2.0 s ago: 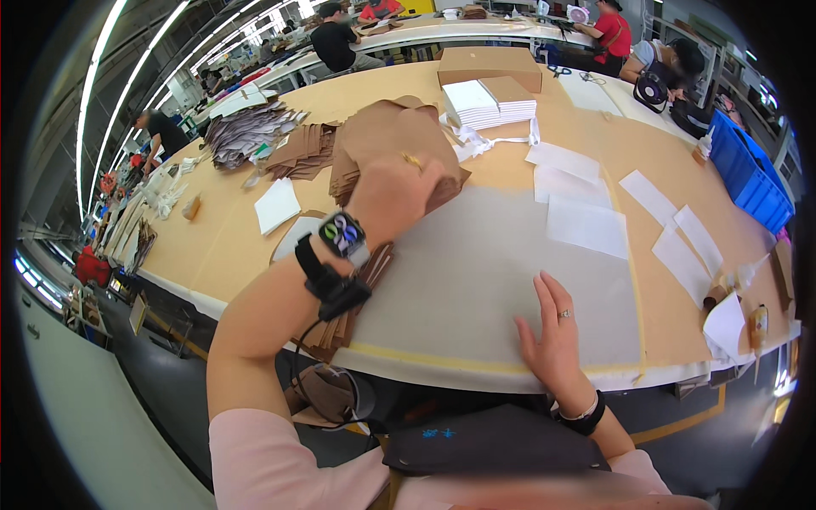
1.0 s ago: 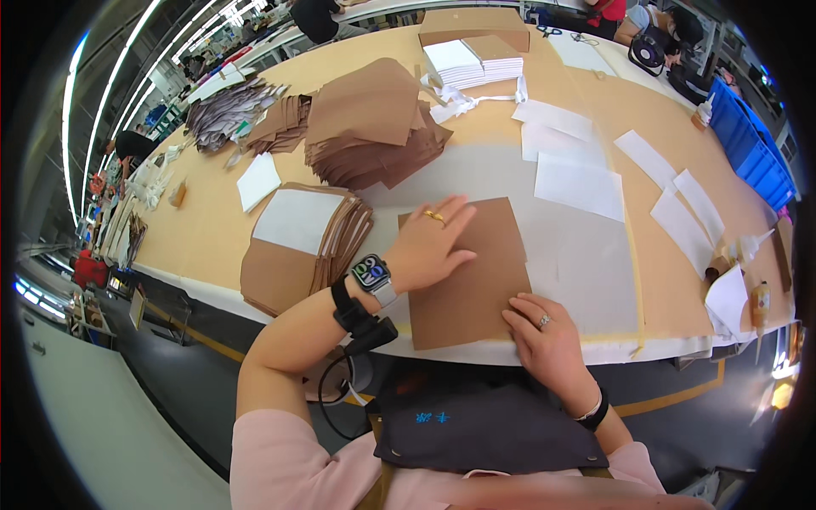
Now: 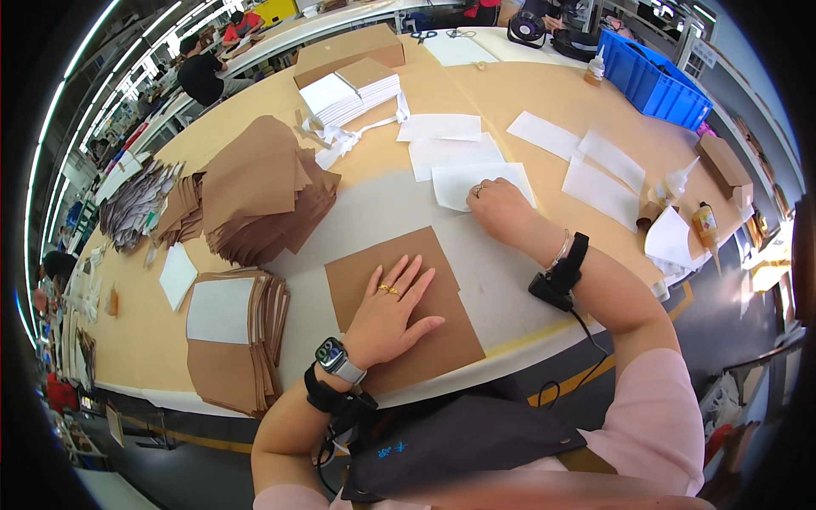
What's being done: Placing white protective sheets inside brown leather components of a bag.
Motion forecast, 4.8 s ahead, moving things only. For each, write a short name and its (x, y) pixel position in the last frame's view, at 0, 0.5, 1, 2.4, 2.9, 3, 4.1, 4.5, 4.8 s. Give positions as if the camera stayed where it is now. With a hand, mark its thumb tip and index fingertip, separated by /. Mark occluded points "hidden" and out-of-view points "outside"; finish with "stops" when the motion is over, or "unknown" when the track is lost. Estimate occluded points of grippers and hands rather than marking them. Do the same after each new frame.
white protective sheet: (482, 186) (495, 201) (531, 256) (425, 329) (396, 267) (396, 266) (383, 274) stops
left hand: (437, 321)/(429, 272) (416, 290)/(413, 268) (441, 266)/(455, 245) (381, 328)/(383, 303) (325, 264)/(310, 245) (316, 265)/(304, 250) (336, 278)/(325, 269) stops
right hand: (483, 212)/(482, 210) (522, 211)/(517, 205) (573, 263)/(565, 258) (474, 300)/(464, 289) (431, 245)/(436, 247) (433, 243)/(443, 252) (425, 253)/(433, 260) stops

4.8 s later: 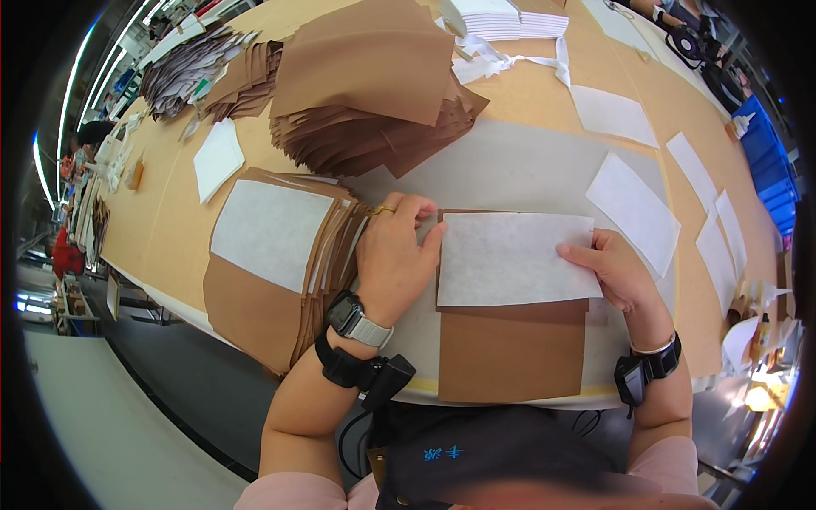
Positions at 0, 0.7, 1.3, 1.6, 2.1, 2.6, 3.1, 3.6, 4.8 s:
white protective sheet: (519, 259) (519, 260) (525, 261) (525, 262) (524, 262) (525, 260) (526, 262) (524, 263) (533, 281)
left hand: (440, 229)/(429, 212) (437, 229)/(431, 224) (432, 230)/(426, 224) (431, 229)/(424, 224) (430, 229)/(426, 223) (429, 228)/(422, 222) (431, 228)/(422, 222) (429, 228)/(421, 222) (439, 319)/(437, 263)
right hand: (560, 246)/(556, 251) (572, 239)/(574, 257) (572, 240)/(580, 257) (567, 244)/(578, 258) (576, 244)/(581, 261) (580, 242)/(580, 261) (578, 241)/(579, 259) (577, 241)/(581, 258) (538, 347)/(562, 294)

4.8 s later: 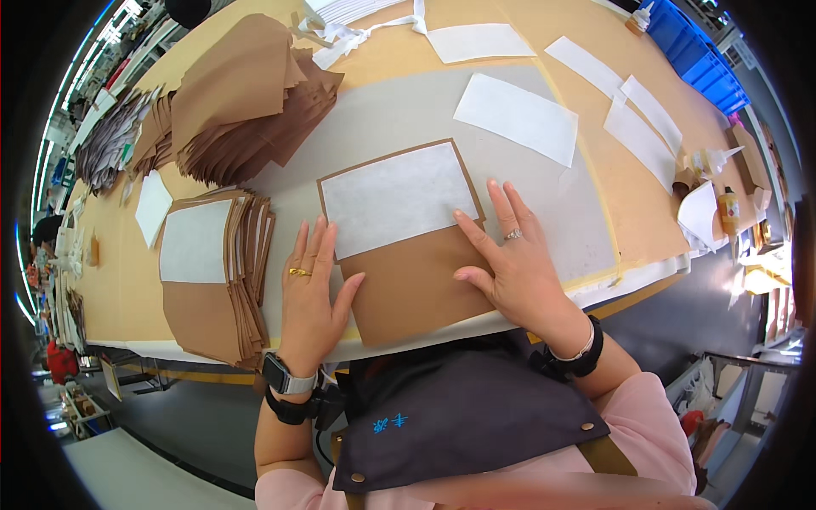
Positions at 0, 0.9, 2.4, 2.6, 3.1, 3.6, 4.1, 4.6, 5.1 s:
brown leather panel: (408, 244) (408, 244) (408, 244) (408, 244) (408, 244) (408, 244) (416, 260) (426, 255) (420, 263)
white protective sheet: (398, 200) (398, 200) (398, 200) (398, 200) (398, 200) (398, 200) (408, 224) (409, 226) (405, 237)
right hand: (456, 274)/(460, 215) (452, 281)/(455, 224) (454, 280)/(457, 223) (454, 280)/(459, 222) (420, 271)/(434, 201) (440, 271)/(457, 202) (438, 304)/(440, 237) (436, 229)/(447, 171) (436, 323)/(408, 293)

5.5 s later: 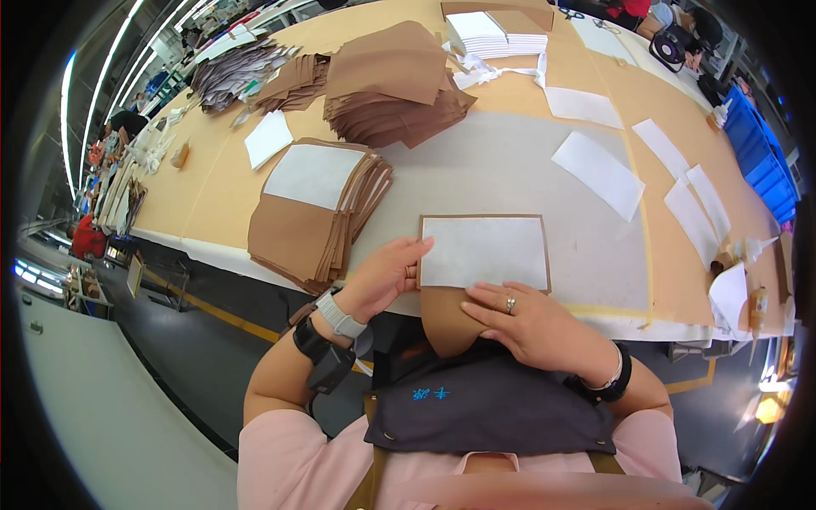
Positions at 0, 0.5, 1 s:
brown leather panel: (483, 283) (337, 225) (316, 198)
white protective sheet: (483, 252) (334, 183) (322, 163)
left hand: (432, 241)/(443, 244) (295, 182)/(297, 167) (286, 159)/(281, 149)
right hand: (489, 331)/(471, 301) (524, 296)/(526, 244) (525, 286)/(525, 258)

